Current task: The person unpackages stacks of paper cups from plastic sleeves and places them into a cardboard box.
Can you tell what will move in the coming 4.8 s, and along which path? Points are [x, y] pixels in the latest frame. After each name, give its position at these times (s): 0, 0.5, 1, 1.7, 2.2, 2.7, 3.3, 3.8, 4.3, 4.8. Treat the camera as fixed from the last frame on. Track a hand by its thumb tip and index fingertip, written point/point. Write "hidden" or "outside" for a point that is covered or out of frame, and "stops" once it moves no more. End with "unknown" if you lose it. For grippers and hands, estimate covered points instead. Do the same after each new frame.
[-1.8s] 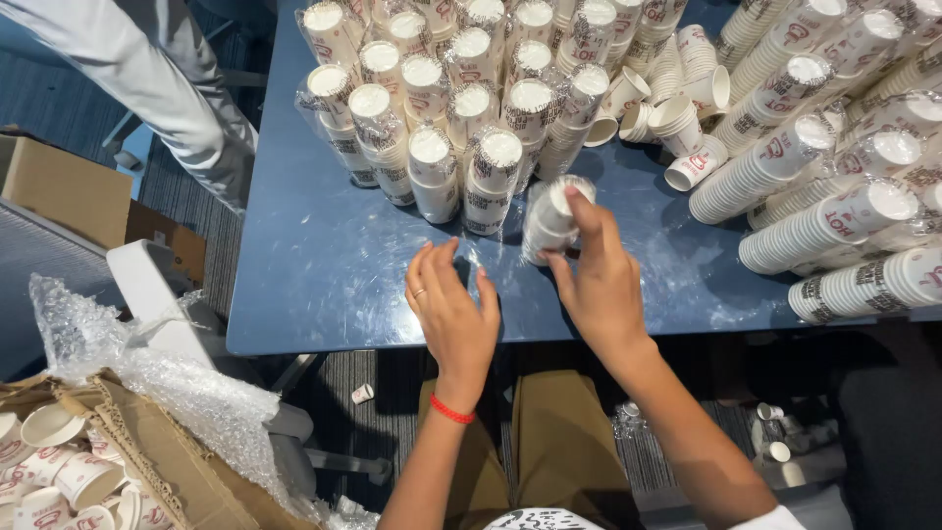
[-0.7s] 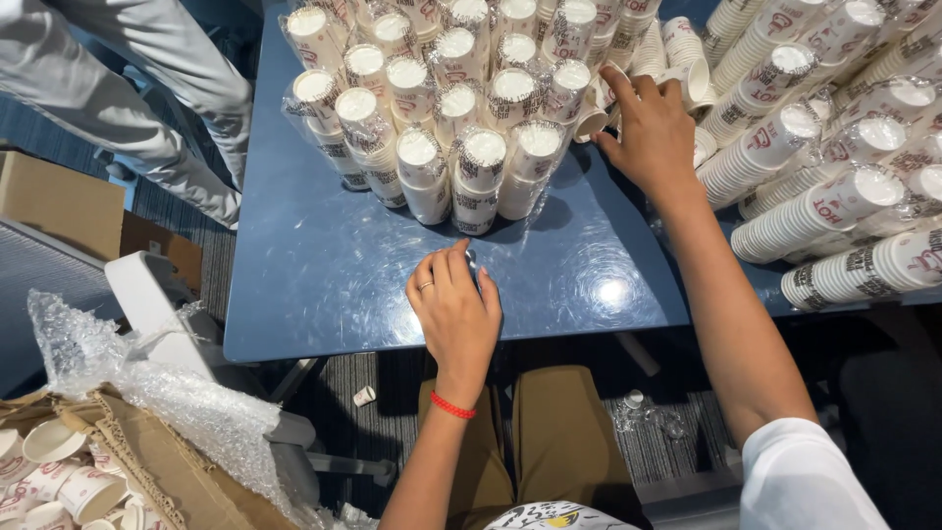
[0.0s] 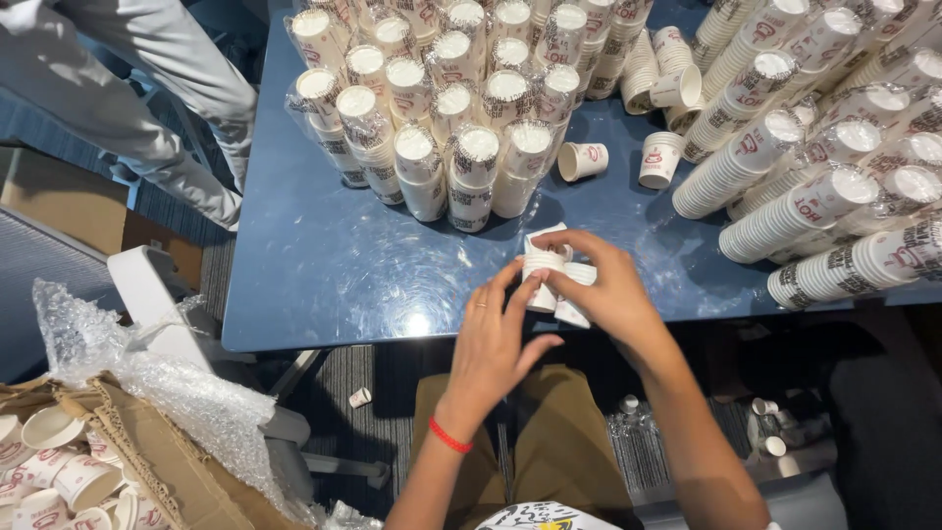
stack of white paper cups: [546, 268] [510, 282] [503, 280] [523, 278] stops
short stack of paper cups: [577, 294] [597, 308] [616, 329] [585, 313] [527, 270] hidden hidden hidden hidden hidden
short stack of paper cups: [567, 275] [555, 274] [568, 291] [571, 302] hidden hidden hidden hidden hidden hidden
white paper cup with red print: [583, 160] [583, 160] [583, 160] [583, 160] [583, 160] [666, 247] [500, 255] [487, 271] hidden hidden
short stack of paper cups: [661, 159] [661, 159] [661, 159] [661, 159] [661, 159] [661, 159] [661, 159] [661, 159] [596, 150] [584, 165]
left hand: [560, 337]/[534, 271] [529, 296]/[504, 256] [520, 331]/[508, 308] [542, 292]/[516, 238] [540, 302]/[509, 236] [547, 303]/[525, 251] [538, 308]/[524, 258] [541, 302]/[516, 260] [541, 301]/[519, 262] [539, 305]/[522, 265]
right hand: [546, 276]/[542, 238] [593, 274]/[566, 260] [623, 297]/[599, 303] [631, 317]/[592, 296] [520, 307]/[537, 261] [666, 246]/[681, 228] [535, 275]/[579, 239] [608, 227]/[623, 205] [612, 201]/[630, 164] [604, 192]/[604, 161]

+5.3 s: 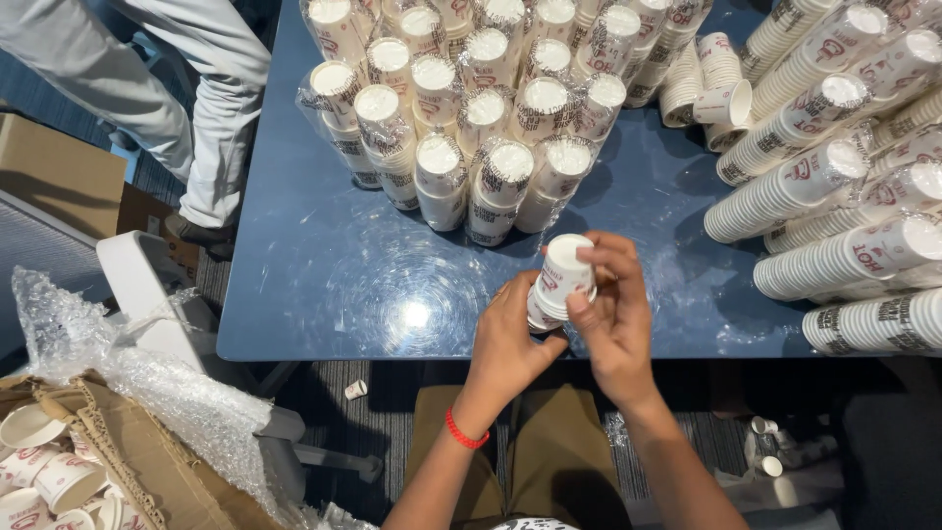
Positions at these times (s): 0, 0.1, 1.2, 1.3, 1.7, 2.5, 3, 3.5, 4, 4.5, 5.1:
stack of white paper cups: [551, 302] [547, 297] [554, 301] [555, 301] [553, 307] [573, 282] stops
short stack of paper cups: [564, 272] [547, 293] hidden hidden hidden hidden hidden hidden hidden hidden hidden
white paper cup with red print: [723, 105] [723, 105] [631, 187] [606, 227] [566, 297] hidden hidden hidden hidden hidden hidden
bunch of loose paper cups: hidden hidden hidden hidden hidden [132, 427] [132, 427] [93, 488] [103, 529] [23, 482] [418, 232]
left hand: [561, 332]/[544, 279] [562, 326]/[548, 273] [562, 328]/[547, 279] [562, 327]/[546, 280] [568, 329]/[546, 277] [407, 523]/[386, 488] outside outside outside outside [341, 325]/[282, 221]
right hand: [569, 297]/[582, 254] [533, 317]/[557, 292] [618, 203]/[637, 165] [597, 244]/[604, 211] [558, 317]/[578, 286] [471, 458]/[465, 462] outside outside/[54, 452] outside/[68, 485] outside [453, 277]/[461, 128]

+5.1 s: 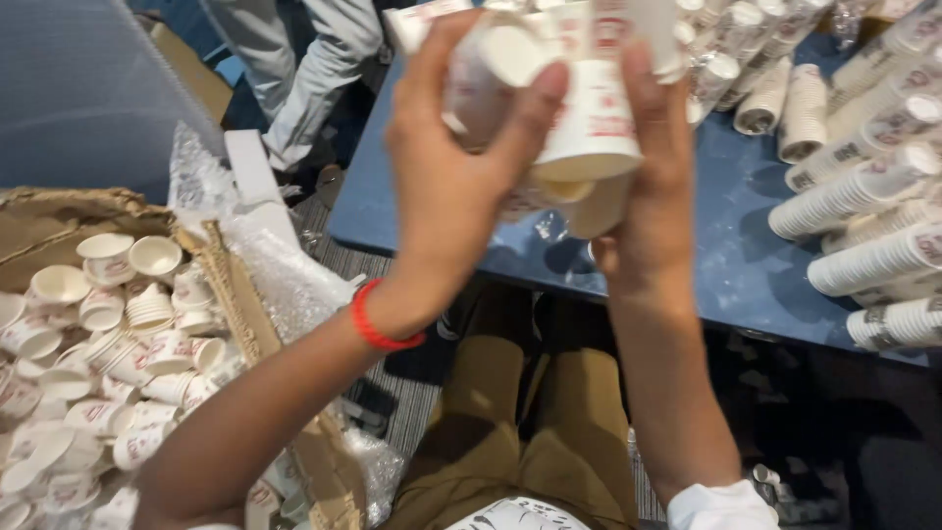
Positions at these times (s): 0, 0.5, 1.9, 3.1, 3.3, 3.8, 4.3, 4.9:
stack of white paper cups: [633, 232] [633, 232] [633, 232] [667, 248] stops
bunch of loose paper cups: [567, 103] [825, 154] [756, 148] stops
white paper cup with red print: hidden hidden [776, 230] [781, 225] [773, 224] [668, 230] [668, 230] hidden
nested stack of HOT paper cups: hidden hidden [799, 154] [799, 154] [799, 154] [799, 154] [783, 189] [832, 169]
left hand: [561, 92]/[507, 44] [867, 134]/[808, 110] [729, 316]/[747, 273] [651, 284]/[647, 214] [641, 282]/[640, 213] [637, 282]/[630, 212] [640, 285]/[626, 221] [657, 278]/[632, 202]
right hand: [642, 73]/[628, 21] [893, 131]/[857, 118] [751, 232]/[804, 219] [780, 239]/[802, 219] [803, 240]/[801, 209] [728, 247]/[743, 217] [733, 226]/[757, 239] [818, 216]/[807, 174]

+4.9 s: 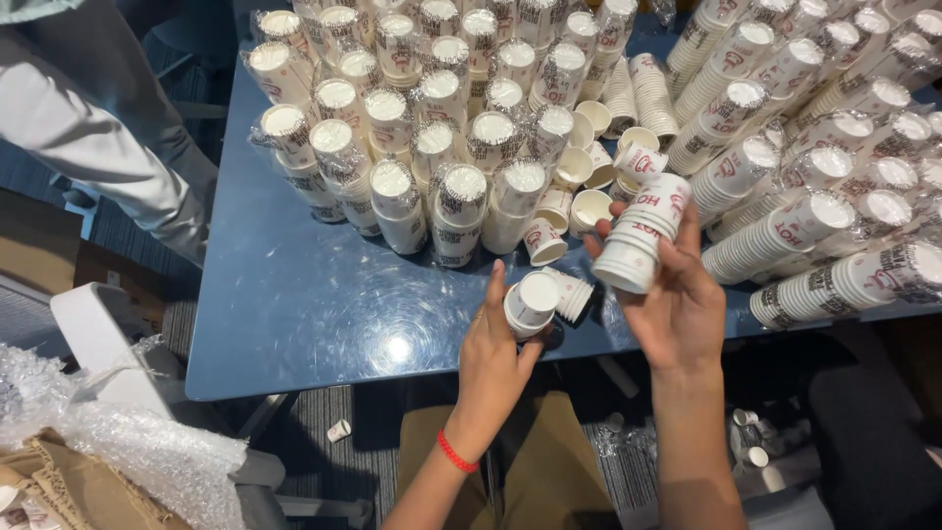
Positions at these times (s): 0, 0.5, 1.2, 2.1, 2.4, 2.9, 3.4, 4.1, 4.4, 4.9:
stack of white paper cups: [531, 303] [535, 297] [542, 301] [512, 264] stops
nested stack of HOT paper cups: [642, 233] [545, 275] [551, 292] hidden hidden hidden hidden hidden hidden hidden
left hand: [548, 327]/[493, 262] [539, 332]/[497, 267] [550, 337]/[492, 268] [511, 370]/[458, 307] [500, 392]/[445, 330] outside outside outside outside outside
right hand: [671, 246]/[657, 188] [532, 301]/[574, 251] [593, 299]/[606, 274] [555, 359]/[566, 343] [547, 375]/[547, 371] [484, 431]/[478, 435] outside outside outside outside

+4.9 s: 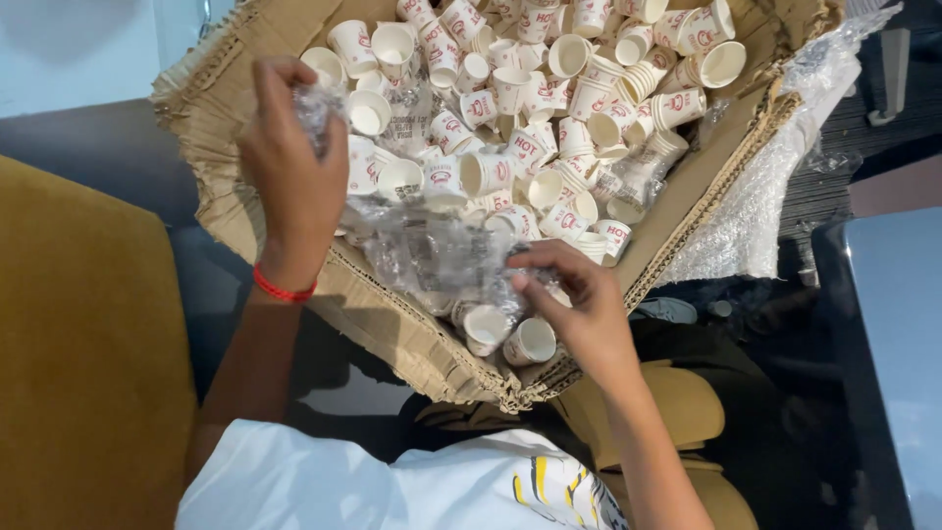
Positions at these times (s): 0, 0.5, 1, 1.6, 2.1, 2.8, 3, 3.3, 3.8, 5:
clear plastic sleeve: [449, 262] [688, 348] outside outside outside outside outside outside outside outside
bunch of clear plastic sleeves: [316, 115] [657, 264] outside [915, 356] stops
left hand: [333, 117]/[311, 90] [668, 334]/[639, 236] outside outside outside outside outside outside outside outside
right hand: [510, 286]/[508, 266] [718, 385]/[731, 379] outside outside [878, 470]/outside outside outside outside outside outside

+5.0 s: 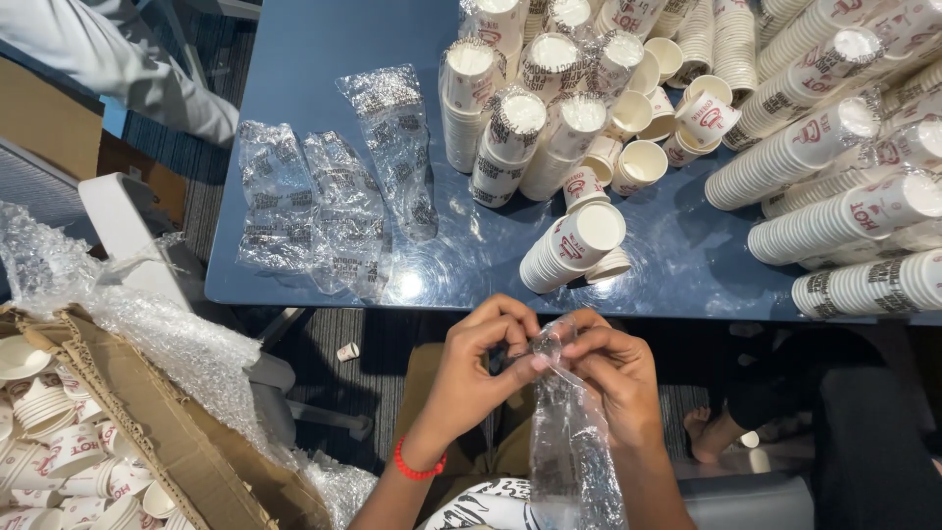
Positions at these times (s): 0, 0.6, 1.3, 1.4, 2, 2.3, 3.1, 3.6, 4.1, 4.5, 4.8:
stack of white paper cups: [573, 246] [573, 246] [573, 246] [573, 246] [573, 246] [573, 246] [570, 266] [516, 315] [518, 283] [530, 291] [548, 293]
clear plastic sleeve: [571, 434] [611, 435] [620, 423] [612, 417] [587, 434] [745, 404] [584, 256] [511, 308] [514, 282] [526, 290] [553, 304]
left hand: [546, 360]/[515, 357] [529, 362]/[530, 310] [520, 355]/[498, 363] [505, 340]/[499, 354] [512, 336]/[511, 332] [562, 265]/[556, 262] [510, 294]/[507, 273] [549, 399]/[525, 373] [552, 381]/[534, 388] [542, 345]/[531, 340] [547, 334]/[542, 296]
right hand: [573, 360]/[571, 356] [566, 344]/[563, 332] [561, 349]/[566, 331] [558, 345]/[563, 335] [582, 350]/[582, 336] [626, 306]/[657, 269] [560, 310]/[568, 284] [556, 358]/[572, 349] [575, 338]/[593, 351] [599, 349]/[591, 348] [579, 365]/[589, 305]

